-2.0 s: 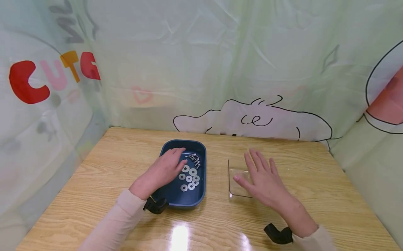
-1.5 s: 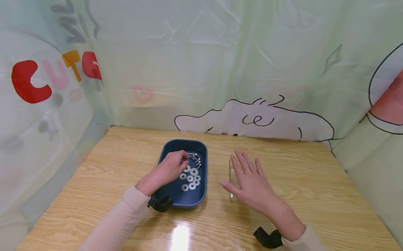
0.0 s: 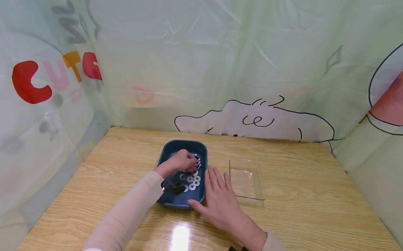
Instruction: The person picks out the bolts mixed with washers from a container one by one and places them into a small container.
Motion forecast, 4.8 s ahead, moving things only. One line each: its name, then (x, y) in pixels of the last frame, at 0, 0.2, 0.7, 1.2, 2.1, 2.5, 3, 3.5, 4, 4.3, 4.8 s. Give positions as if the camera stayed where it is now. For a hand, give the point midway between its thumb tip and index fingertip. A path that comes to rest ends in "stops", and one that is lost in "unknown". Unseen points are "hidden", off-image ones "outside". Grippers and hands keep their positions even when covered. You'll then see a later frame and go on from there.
small silver bolt: (199, 167) (199, 167) (201, 165) (202, 165) (202, 165) (201, 162) (204, 159) (213, 157) (221, 162) (227, 164) (233, 167)
left hand: (206, 162) (208, 162) (210, 162) (212, 162) (211, 161) (211, 157) (214, 155) (224, 154) (233, 157) (238, 159) (244, 163)

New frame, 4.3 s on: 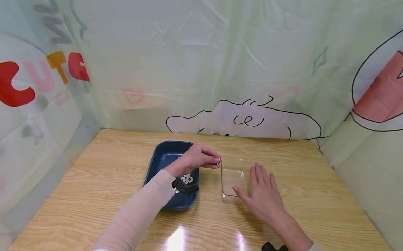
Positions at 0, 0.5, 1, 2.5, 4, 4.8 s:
small silver bolt: (219, 164) (224, 167) (233, 171) (239, 175) (244, 185) (244, 185)
left hand: (229, 159) (235, 162) (244, 167) (250, 172) (246, 164) (220, 150)

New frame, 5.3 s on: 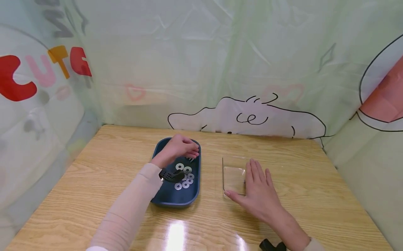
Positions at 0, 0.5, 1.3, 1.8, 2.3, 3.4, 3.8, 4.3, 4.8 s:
small silver bolt: hidden hidden (194, 161) (195, 162) (196, 163) (195, 159) (198, 152) (208, 151) (220, 154)
left hand: (208, 148) (202, 150) (202, 153) (203, 157) (207, 161) (205, 155) (209, 148) (219, 146) (231, 151)
right hand: (246, 176) (222, 178) (200, 186) unknown

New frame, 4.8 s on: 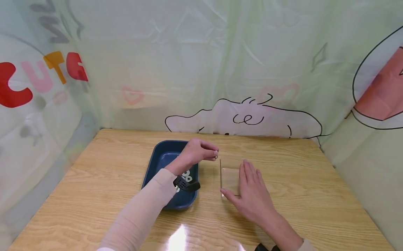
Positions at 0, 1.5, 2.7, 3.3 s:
small silver bolt: (216, 155) (238, 175) (241, 181) hidden
left hand: (228, 152) (249, 171) (244, 163) (228, 153)

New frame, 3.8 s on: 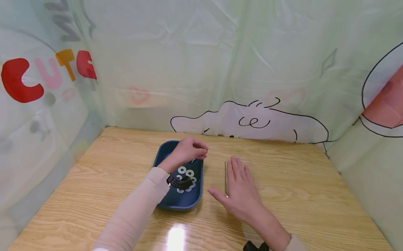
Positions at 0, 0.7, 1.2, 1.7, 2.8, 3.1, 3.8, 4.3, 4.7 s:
small silver bolt: hidden hidden hidden (195, 160) (199, 165) (200, 164) (203, 158) (213, 159) (222, 163)
left hand: (217, 150) (202, 152) (198, 153) (204, 155) (209, 162) (209, 161) (211, 155) (221, 156) (230, 160)
right hand: (229, 174) (205, 182) unknown

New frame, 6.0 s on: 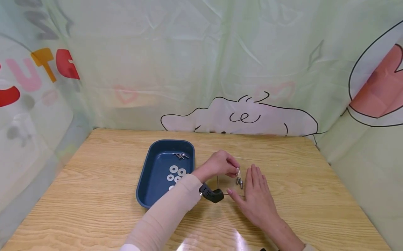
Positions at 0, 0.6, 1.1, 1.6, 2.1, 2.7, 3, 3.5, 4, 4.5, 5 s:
small silver bolt: (236, 174) (233, 177) (227, 171) stops
left hand: (248, 170) (247, 172) (247, 170) (241, 160) (225, 153) (209, 148) (201, 147) (189, 148) (182, 147) (188, 151) (194, 155)

